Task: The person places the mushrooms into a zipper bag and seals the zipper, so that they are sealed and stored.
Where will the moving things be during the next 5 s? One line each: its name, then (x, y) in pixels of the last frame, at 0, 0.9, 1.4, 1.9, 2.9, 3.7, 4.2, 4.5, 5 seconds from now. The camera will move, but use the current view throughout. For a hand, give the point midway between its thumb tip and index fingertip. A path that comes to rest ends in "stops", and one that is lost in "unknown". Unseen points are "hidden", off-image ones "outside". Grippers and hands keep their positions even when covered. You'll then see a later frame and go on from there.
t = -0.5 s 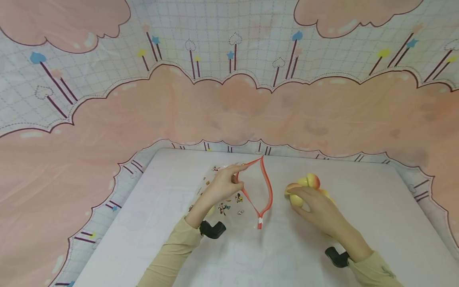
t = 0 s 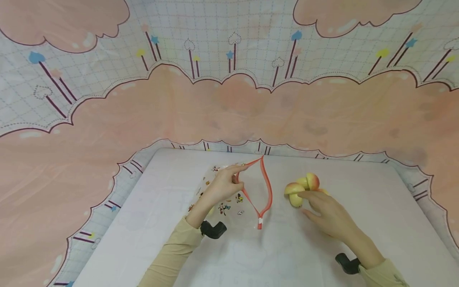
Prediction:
yellow toy mushroom with red cap: (336, 226) (336, 226) (336, 226) (334, 227) (335, 226) (336, 224) (332, 219) (329, 217) (324, 210)
right hand: (296, 203) (317, 212) (320, 219) (321, 224) (325, 225) (328, 222) (324, 218) (322, 217) (316, 210)

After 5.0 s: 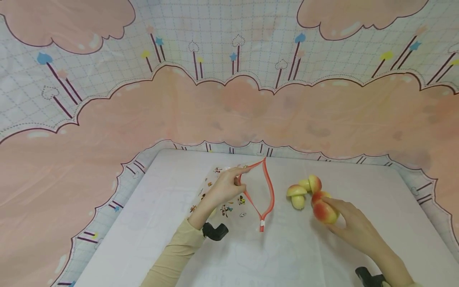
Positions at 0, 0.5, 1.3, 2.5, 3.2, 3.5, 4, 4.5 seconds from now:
yellow toy mushroom with red cap: (326, 212) (319, 207) (305, 202) (282, 195) (267, 194) (262, 195) (259, 199) (235, 201)
right hand: (318, 213) (311, 207) (298, 202) (274, 194) (259, 194) (253, 196) (249, 199) (249, 201)

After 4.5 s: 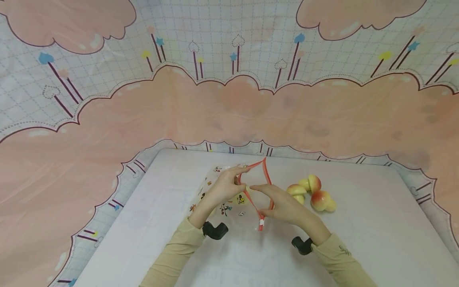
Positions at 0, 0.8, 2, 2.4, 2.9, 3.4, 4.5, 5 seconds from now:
right hand: (249, 200) (259, 200) (293, 201) (301, 199) (309, 197) (314, 196) stops

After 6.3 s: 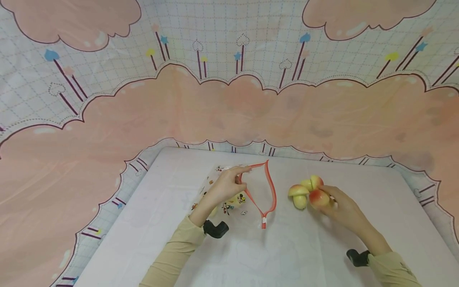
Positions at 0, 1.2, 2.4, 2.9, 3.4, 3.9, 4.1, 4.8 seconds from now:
yellow toy mushroom with red cap: (321, 199) (307, 193) (278, 191) (268, 194) (262, 199) (257, 200) (254, 199) (247, 197)
right hand: (314, 197) (299, 193) (271, 191) (260, 193) (254, 197) (252, 198) (252, 199) (267, 197)

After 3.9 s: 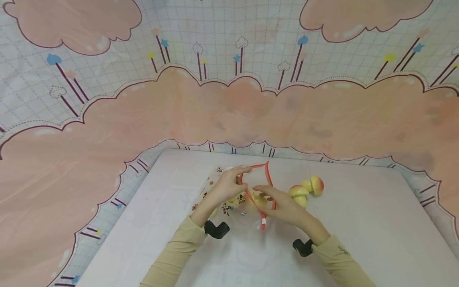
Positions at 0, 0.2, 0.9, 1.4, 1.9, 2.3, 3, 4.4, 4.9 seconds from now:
yellow toy mushroom with red cap: (256, 200) (254, 199) (246, 198) stops
right hand: (251, 199) (251, 200) (266, 197) (280, 195) (291, 193) (295, 191) (295, 190) (291, 190) (291, 191)

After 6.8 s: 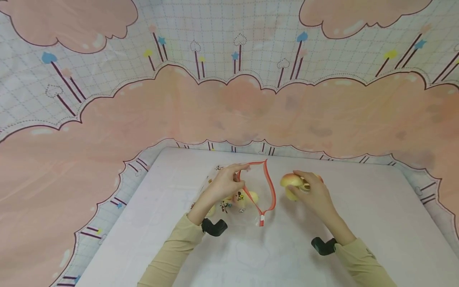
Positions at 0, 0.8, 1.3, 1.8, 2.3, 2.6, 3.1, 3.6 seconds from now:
yellow toy mushroom with red cap: (291, 185) (277, 185) (269, 188) (261, 193) (257, 197) (255, 198) (249, 202) (244, 206)
right hand: (286, 179) (271, 179) (263, 182) (254, 187) (250, 190) (252, 188) (247, 195) (246, 196)

